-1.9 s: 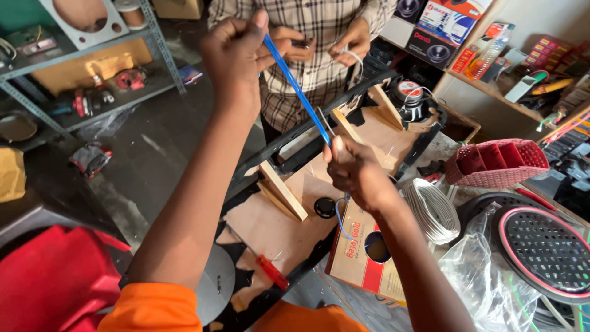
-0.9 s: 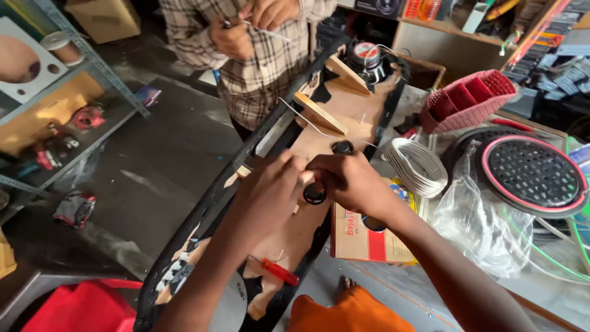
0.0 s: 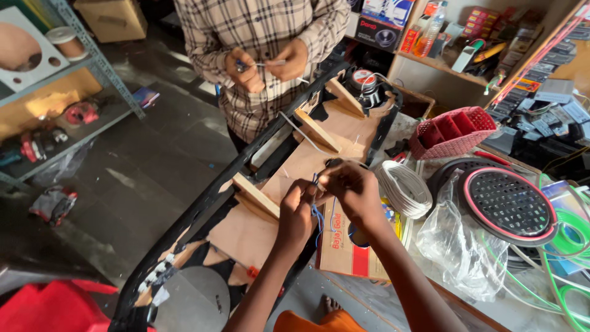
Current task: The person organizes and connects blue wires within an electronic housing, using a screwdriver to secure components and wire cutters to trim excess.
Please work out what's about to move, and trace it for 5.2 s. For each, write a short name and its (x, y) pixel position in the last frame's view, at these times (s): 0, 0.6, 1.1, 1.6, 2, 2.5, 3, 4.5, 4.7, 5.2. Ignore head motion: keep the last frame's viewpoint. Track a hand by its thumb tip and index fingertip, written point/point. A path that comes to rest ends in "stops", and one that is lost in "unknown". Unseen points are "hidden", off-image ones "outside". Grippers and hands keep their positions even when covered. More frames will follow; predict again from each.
bunch of blue wire: (315, 198) (320, 199) (320, 205) (353, 166) (371, 148) (369, 152) (363, 145) (370, 105) (374, 108) (367, 107)
Bajaj Gold cardboard wire box: (355, 238) (355, 238) (355, 238) (355, 238) (355, 238) (332, 223) (294, 214) stops
left hand: (312, 185)/(319, 190) (316, 193)/(324, 196) (319, 181)/(327, 186) (345, 202)/(347, 211) (346, 206)/(345, 208) (309, 195)/(314, 183) (283, 175)/(291, 173) (299, 195)/(305, 179) (307, 210)/(312, 186) (312, 204)/(311, 199)
right hand: (321, 177)/(322, 174) (322, 182)/(312, 181) (319, 167)/(317, 170) (367, 116)/(361, 121) (407, 82)/(393, 95) (426, 107)/(419, 108) (431, 107)/(424, 110) outside/(435, 5) outside/(439, 2) outside

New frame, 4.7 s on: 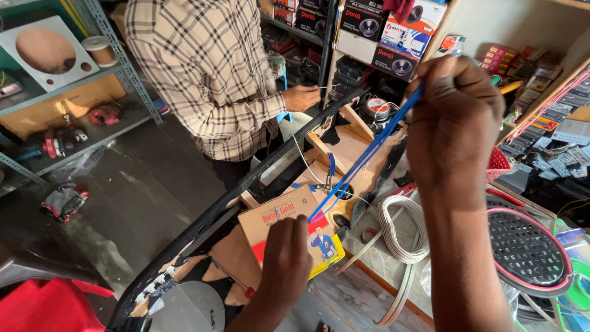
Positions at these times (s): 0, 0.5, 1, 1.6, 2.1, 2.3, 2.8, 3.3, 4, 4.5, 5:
bunch of blue wire: (368, 155) (360, 154) (353, 182) (275, 162) (165, 241) (159, 241) (32, 173) (81, 294) outside outside outside
Bajaj Gold cardboard wire box: (291, 237) (291, 237) (291, 237) (291, 237) (291, 237) (278, 245) (277, 248) (273, 247) (273, 253) stops
blue-handled wire cutters: (325, 180) (325, 180) (325, 180) (325, 180) (325, 180) (325, 180) (325, 180) (325, 180) (325, 194) (285, 265) (218, 278)
left hand: (297, 242)/(304, 220) (302, 238)/(301, 232) (308, 273)/(305, 267) (266, 225)/(271, 226) (202, 249)/(207, 243) (181, 251)/(186, 248) (96, 212)/(90, 218) (172, 282)/(169, 284) outside outside outside
right hand: (446, 58)/(432, 68) (426, 54)/(407, 62) (390, 94)/(378, 99) (339, 127)/(333, 121) (235, 267)/(234, 257) (247, 244)/(245, 230) (255, 226)/(255, 224) (257, 226)/(255, 222) (346, 191)/(338, 186) (288, 273)/(280, 261) (215, 294)/(213, 285)

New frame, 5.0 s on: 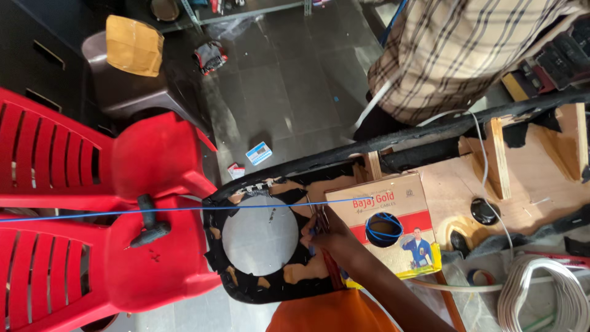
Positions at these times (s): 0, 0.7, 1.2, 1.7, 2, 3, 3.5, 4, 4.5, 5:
bunch of blue wire: (157, 210) (141, 215) (91, 235) (32, 267) (165, 263) (206, 265) (197, 268) (183, 272) (188, 273) (182, 279)
blue-handled wire cutters: (319, 224) (311, 221) (289, 224) (271, 302) (244, 295) (230, 301) (238, 293) (236, 282) (242, 275) (237, 296)
left hand: (111, 249)/(110, 246) outside outside (87, 273)/(96, 264) (179, 287)/(185, 268) (228, 271)/(230, 275) (216, 272)/(228, 270) (222, 274)/(222, 262) (226, 271)/(222, 260) (227, 271)/(221, 272)
right hand: (310, 238)/(311, 227) (304, 243)/(298, 223) (268, 237)/(282, 225) (270, 325)/(268, 313) (235, 308)/(238, 297) (258, 304)/(231, 286) (265, 298)/(241, 276) (265, 296)/(242, 266) (266, 290)/(248, 259) (240, 286)/(236, 276)

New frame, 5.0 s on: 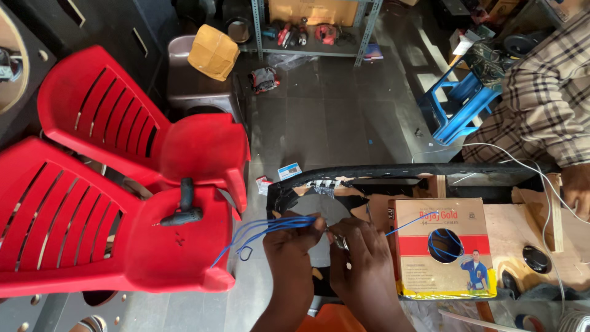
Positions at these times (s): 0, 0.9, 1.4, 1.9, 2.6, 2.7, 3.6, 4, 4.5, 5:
bunch of blue wire: (281, 224) (282, 214) (289, 217) (285, 229) (303, 202) (319, 199) (332, 211) (333, 206) (380, 228) (373, 237)
blue-handled wire cutters: (340, 243) (330, 239) (332, 238) (322, 255) (384, 250) (396, 249) (401, 273) (368, 275) (401, 243) (392, 248)
left hand: (323, 226)/(317, 226) (319, 223)/(312, 226) (322, 224)/(318, 228) (308, 231)/(310, 232) (333, 209)/(337, 206) (344, 214)/(346, 211) (324, 183)/(337, 181) (340, 152)/(349, 158) (355, 213)/(399, 196) (354, 220)/(379, 206)
right hand: (333, 241)/(337, 229) (341, 261)/(329, 229) (344, 260)/(332, 228) (323, 264)/(326, 250) (366, 239)/(370, 234) (369, 242)/(387, 226) (384, 256)/(382, 254) (357, 274)/(364, 259) (382, 258)/(366, 224) (358, 260)/(369, 241)

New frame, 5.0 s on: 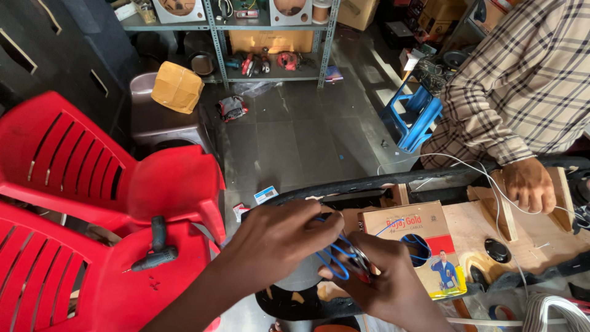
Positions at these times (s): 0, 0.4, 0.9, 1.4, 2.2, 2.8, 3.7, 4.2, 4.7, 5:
bunch of blue wire: (334, 253) (327, 256) (320, 250) (318, 255) (322, 250) (377, 258) (380, 237) (387, 234) (381, 241) (376, 245)
blue-handled wire cutters: (360, 260) (367, 261) (350, 270) (345, 268) (351, 265) (415, 264) (462, 239) (448, 239) (455, 253) (437, 259)
left hand: (315, 238)/(335, 222) (305, 250)/(337, 225) (297, 240)/(319, 219) (287, 243)/(300, 229) (300, 240)/(314, 226) (381, 258)/(394, 246) (396, 229)/(391, 227) (421, 220)/(407, 221) (420, 234)/(404, 240) (418, 241)/(402, 239)
right hand: (329, 276)/(338, 256) (345, 271)/(344, 245) (334, 286)/(325, 247) (346, 283)/(328, 247) (349, 274)/(348, 255) (413, 269)/(423, 261) (467, 248)/(462, 222) (442, 252)/(424, 214) (439, 265)/(418, 226) (433, 276)/(439, 247)

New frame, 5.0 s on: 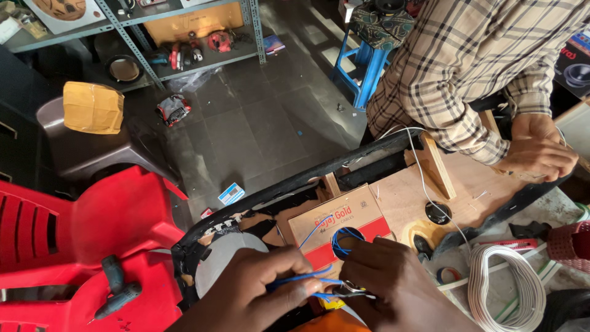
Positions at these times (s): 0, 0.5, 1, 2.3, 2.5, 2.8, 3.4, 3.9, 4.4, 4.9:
bunch of blue wire: (297, 279) (289, 262) (275, 255) (371, 233) stops
Bajaj Gold cardboard wire box: (346, 240) (348, 240) (495, 238) (480, 271) stops
blue-handled wire cutters: (352, 290) (327, 269) hidden (450, 274) (411, 261) (367, 280) (355, 296) outside outside outside
single cut blue wire: hidden hidden hidden (283, 274) (274, 287) (277, 292) (210, 316) (115, 329) (117, 323) outside
left hand: (315, 291)/(305, 286) (299, 264)/(296, 262) (289, 251)/(277, 253) (305, 276)/(296, 266) (218, 321)/(208, 326) (199, 319)/outside outside/(32, 325) outside/(11, 328) outside (216, 236)/(219, 233)
right hand: (351, 310)/(352, 277) (303, 281)/(325, 241) (431, 257)/(462, 239) (438, 264)/(437, 250) (391, 257)/(395, 238) (346, 282)/(342, 262) (333, 294)/(335, 288) outside (248, 327)/(254, 323) outside

